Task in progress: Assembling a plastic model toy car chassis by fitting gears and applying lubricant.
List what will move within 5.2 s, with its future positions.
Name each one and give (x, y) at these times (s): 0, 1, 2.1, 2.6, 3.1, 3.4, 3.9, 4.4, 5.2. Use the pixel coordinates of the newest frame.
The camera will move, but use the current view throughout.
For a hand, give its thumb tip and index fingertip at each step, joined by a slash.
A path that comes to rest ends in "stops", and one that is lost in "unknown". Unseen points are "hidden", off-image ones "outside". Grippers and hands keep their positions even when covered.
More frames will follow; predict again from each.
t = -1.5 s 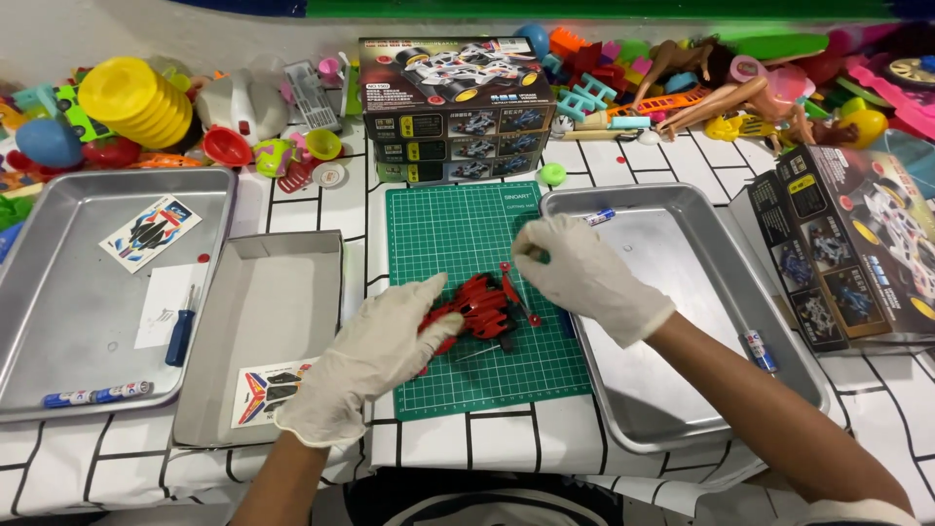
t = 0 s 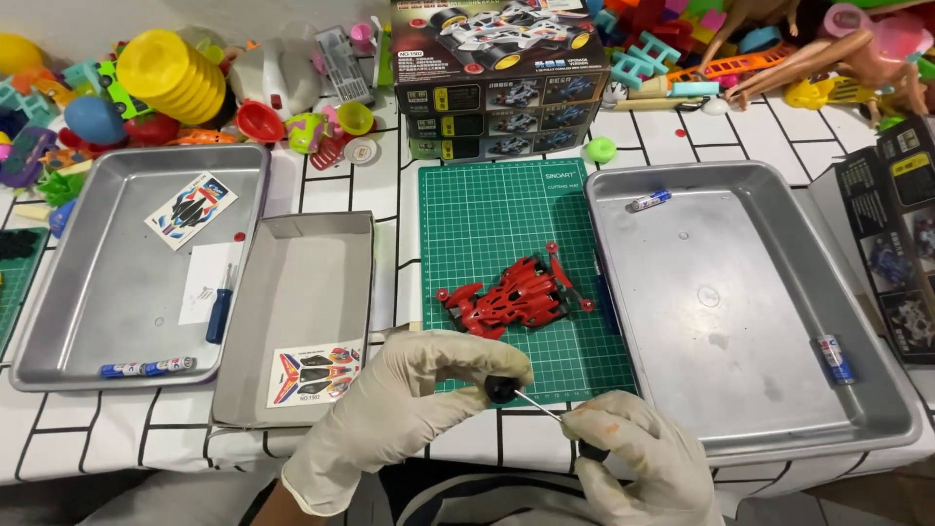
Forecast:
black wheel with metal axle: (592, 449) (567, 463) (546, 378) (533, 395) (517, 346) (570, 378) (534, 413) (552, 364) hidden
black wheel: (501, 387) (501, 383) (529, 449) (527, 459) (512, 421) (500, 401) (507, 383) (535, 407) (547, 418)
left hand: (498, 392)/(524, 371) (492, 386)/(518, 362) (559, 458)/(555, 460) (545, 470)/(562, 454) (513, 401)/(538, 396) (504, 394)/(524, 385) (507, 379)/(533, 365) (550, 405)/(543, 372) (564, 425)/(549, 376)
right hand: (594, 448)/(570, 427) (563, 461)/(546, 426) (517, 460)/(531, 350) (490, 509)/(517, 354) (546, 401)/(551, 320) (549, 380)/(569, 321) (519, 419)/(545, 378) (554, 374)/(526, 348) (555, 411)/(532, 393)

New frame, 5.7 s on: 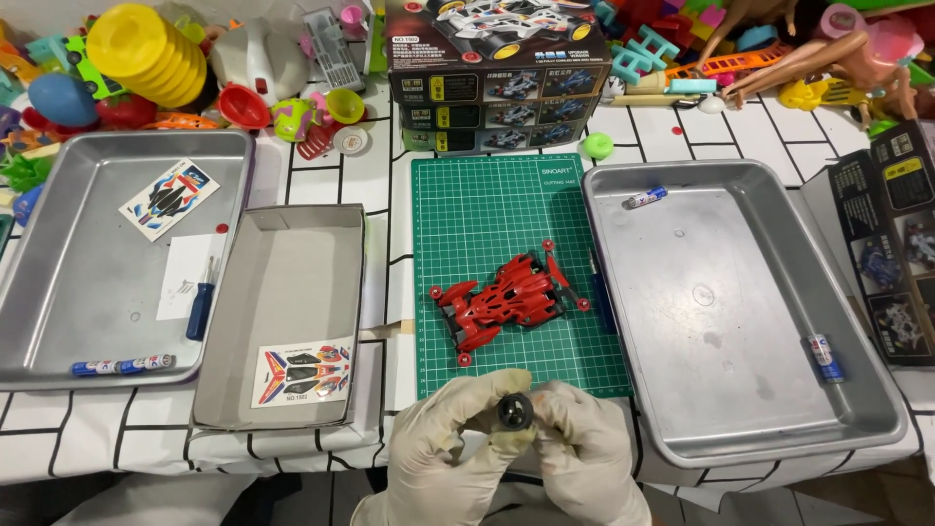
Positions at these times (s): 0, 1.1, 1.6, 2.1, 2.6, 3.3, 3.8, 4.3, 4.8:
black wheel with metal axle: hidden hidden hidden (559, 370) (550, 369) (536, 391) (552, 387) (540, 413) (568, 400)
black wheel: (514, 412) (406, 450) (436, 437) (464, 424) (492, 411) (500, 423) (496, 426) hidden hidden
left hand: (530, 419)/(520, 379) (394, 434)/(404, 418) (523, 377)/(529, 372) (457, 339)/(489, 362) (522, 403)/(535, 393) (510, 415)/(514, 422) (516, 416)/(528, 391) (508, 424)/(516, 393) (514, 410)/(525, 399)
right hand: (545, 415)/(525, 423) (530, 490)/(515, 485) (542, 400)/(531, 414) (561, 375)/(540, 344) (563, 385)/(548, 352) (534, 410)/(542, 380) (550, 408)/(567, 362) (541, 427)/(543, 386) (556, 409)/(576, 376)

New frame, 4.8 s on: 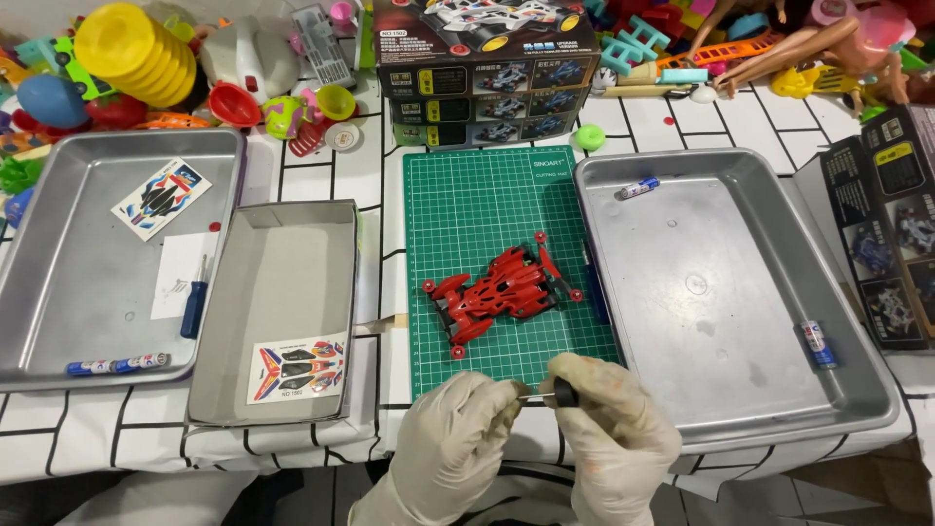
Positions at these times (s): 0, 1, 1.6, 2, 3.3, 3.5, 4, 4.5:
black wheel with metal axle: (564, 392) (551, 378) (550, 375) (549, 374) (564, 364) (548, 377) (544, 383) (532, 388)
left hand: (511, 403)/(521, 392) (501, 414)/(507, 436) (509, 408)/(512, 430) (505, 409)/(507, 431) (502, 408)/(516, 404) (513, 409)/(513, 422) (515, 411)/(521, 415) (511, 413)/(510, 419)
right hand: (552, 401)/(571, 368) (551, 388)/(549, 363) (553, 387)/(553, 360) (549, 385)/(550, 361) (570, 378)/(563, 347) (555, 389)/(555, 366) (551, 391)/(544, 368) (539, 399)/(541, 380)

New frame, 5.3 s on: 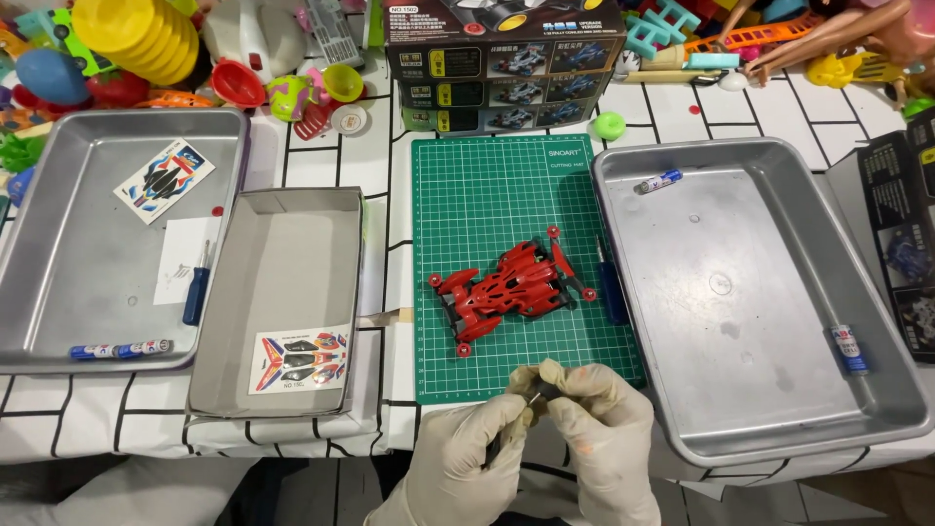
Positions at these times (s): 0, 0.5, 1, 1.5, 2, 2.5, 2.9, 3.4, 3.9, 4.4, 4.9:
red toy car: (508, 286) (508, 286) (508, 286) (512, 287) (510, 284) (505, 279) (510, 283) (518, 296) (516, 304) (511, 293) (521, 297)
black wheel with metal axle: (546, 390) (549, 381) (557, 397) (521, 386) (520, 390) (534, 372) (521, 370) (577, 342) hidden hidden hidden
black wheel: hidden hidden hidden (437, 314) hidden hidden hidden (422, 336) (427, 338) (437, 342) hidden
left hand: (518, 418)/(517, 412) (516, 405)/(513, 391) (498, 367)/(450, 336) (483, 343)/(460, 293) (478, 335)/(450, 324) (482, 329)/(446, 323) (493, 336)/(455, 331) (460, 356)/(427, 352) (491, 334)/(435, 343) (499, 314)/(451, 340) (522, 323)/(465, 359)
right hand: (552, 403)/(563, 383) (556, 395)/(566, 375) (549, 409)/(553, 381) (511, 402)/(517, 373) (511, 398)/(511, 372) (521, 385)/(526, 357) (511, 380)/(516, 350) (575, 351)/(576, 322) (595, 338)/(589, 308) (586, 310)/(576, 280) (581, 307)/(570, 270)

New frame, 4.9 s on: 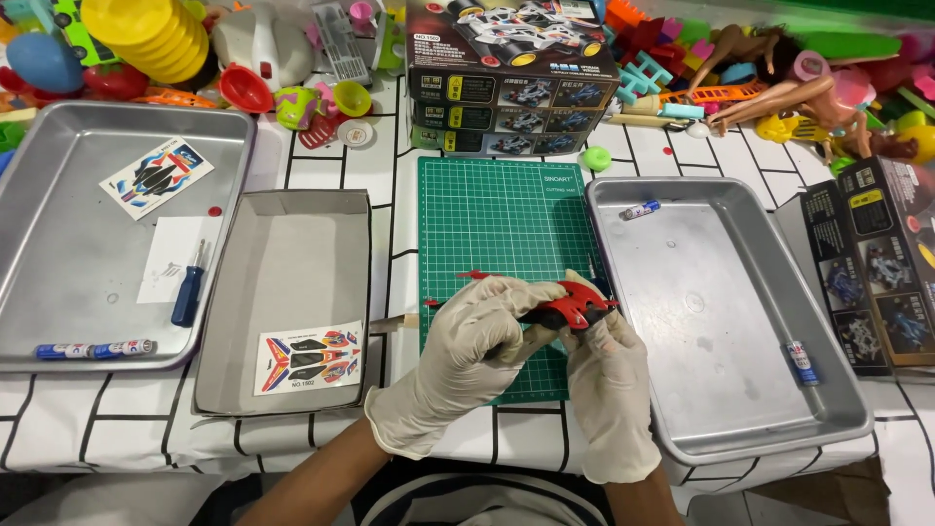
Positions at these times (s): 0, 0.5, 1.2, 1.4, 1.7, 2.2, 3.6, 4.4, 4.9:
left hand: (554, 322)/(502, 354) (550, 325)/(505, 355) (542, 333)/(495, 357) (538, 331)/(490, 356) (539, 330)/(492, 355) (540, 330)/(489, 357) (533, 333)/(550, 338) (491, 331)/(485, 354) (507, 344)/(485, 352)
right hand: (591, 316)/(576, 284) (587, 318)/(577, 284) (586, 329)/(584, 286) (586, 334)/(585, 288) (586, 327)/(585, 287) (586, 327)/(583, 288) (582, 328)/(563, 294) (575, 353)/(577, 306) (575, 322)/(575, 307)

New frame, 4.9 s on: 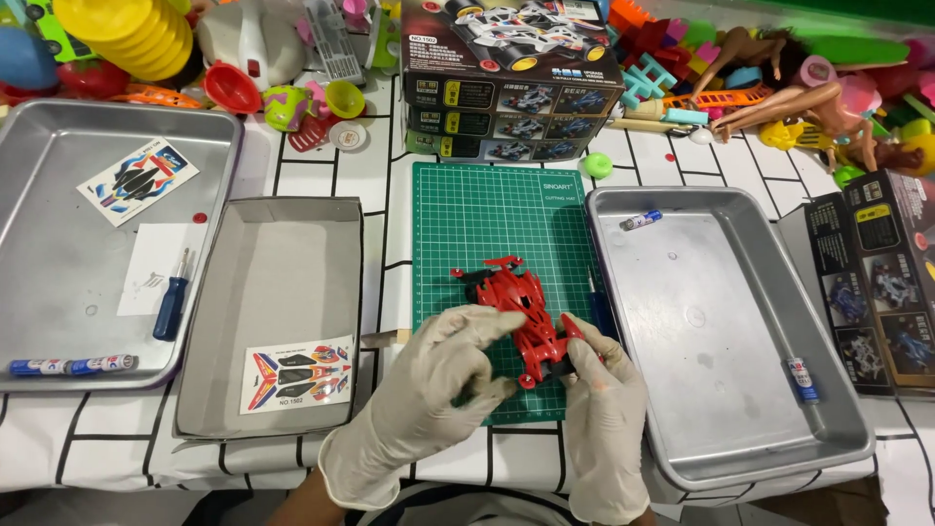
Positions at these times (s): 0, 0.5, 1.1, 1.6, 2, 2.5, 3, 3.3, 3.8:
red toy car: (522, 319) (525, 314) (521, 321) (528, 320) (529, 314) (543, 302) (439, 297) (280, 313) (309, 329)
black wheel: hidden (441, 361) (503, 377) (501, 378) (498, 368) (507, 354) hidden hidden hidden
left hand: (500, 373)/(477, 382) (451, 373)/(455, 329) (509, 399)/(500, 357) (509, 398)/(496, 362) (512, 389)/(499, 359) (549, 375)/(546, 334) (424, 348)/(414, 318) (271, 358)/(260, 348) (296, 369)/(281, 348)
right hand: (572, 344)/(571, 327) (578, 347)/(578, 331) (577, 363)/(580, 331) (578, 368)/(591, 337) (570, 368)/(588, 336) (572, 366)/(591, 333) (576, 373)/(576, 332) (577, 383)/(574, 344) (541, 392)/(532, 363)

